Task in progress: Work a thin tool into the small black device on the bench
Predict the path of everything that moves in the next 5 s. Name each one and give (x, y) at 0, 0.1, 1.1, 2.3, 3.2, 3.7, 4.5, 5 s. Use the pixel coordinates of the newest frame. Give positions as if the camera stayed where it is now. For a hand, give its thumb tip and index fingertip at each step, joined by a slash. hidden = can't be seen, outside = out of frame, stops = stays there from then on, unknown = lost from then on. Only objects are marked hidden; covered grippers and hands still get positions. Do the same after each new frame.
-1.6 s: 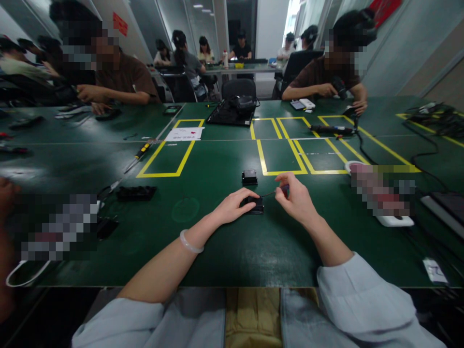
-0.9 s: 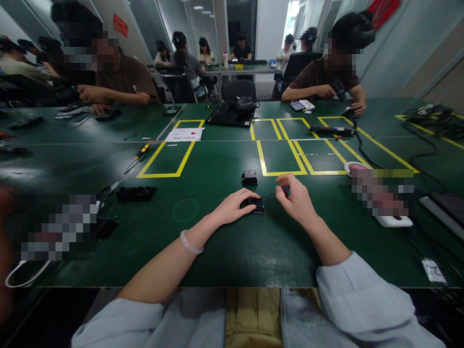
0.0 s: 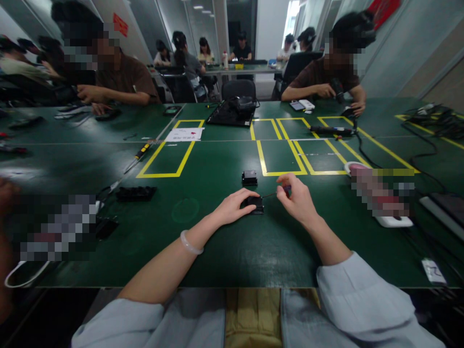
left hand: (256, 207)/(261, 198) (256, 207)/(261, 198) (247, 206)/(263, 202) (250, 206)/(253, 196) (245, 205)/(255, 199) (252, 205)/(252, 195) stops

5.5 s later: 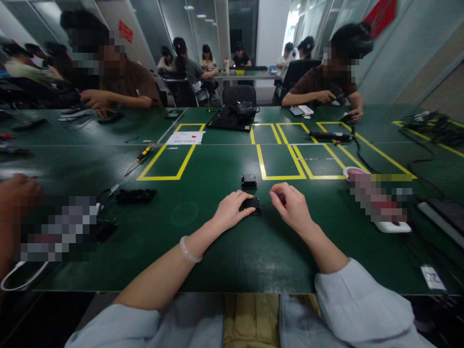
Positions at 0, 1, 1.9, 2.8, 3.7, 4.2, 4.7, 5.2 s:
thin precision screwdriver: (275, 199) (271, 197) (271, 198) (270, 197) (261, 192) (263, 191) (268, 194) (272, 195)
right hand: (272, 194)/(271, 194) (266, 192)/(267, 191) (267, 193)/(264, 189) (266, 186)/(271, 191) (259, 189)/(261, 189) (260, 190)/(259, 189) (263, 187)/(262, 187) (268, 186)/(267, 190)

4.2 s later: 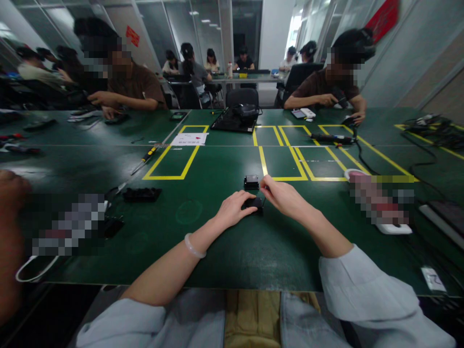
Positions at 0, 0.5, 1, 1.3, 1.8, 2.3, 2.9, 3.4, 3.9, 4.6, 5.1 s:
thin precision screwdriver: (265, 191) (270, 194) (274, 195) (275, 195) stops
right hand: (263, 190)/(262, 189) (266, 188)/(264, 187) (270, 187)/(269, 190) (271, 188)/(270, 188) (270, 191)/(270, 193) (272, 192)/(271, 193) (275, 189)/(272, 188) (272, 191)/(271, 193) (276, 189)/(274, 192) (276, 189)/(274, 190) (278, 188)/(274, 186)

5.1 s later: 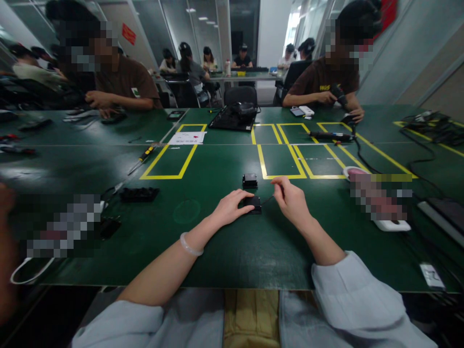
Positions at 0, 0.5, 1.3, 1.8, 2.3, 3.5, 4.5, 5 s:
right hand: (276, 186)/(272, 184) (273, 187)/(271, 187) (270, 190)/(269, 188) (269, 191)/(270, 190) (272, 189)/(269, 187) (265, 190)/(264, 190) stops

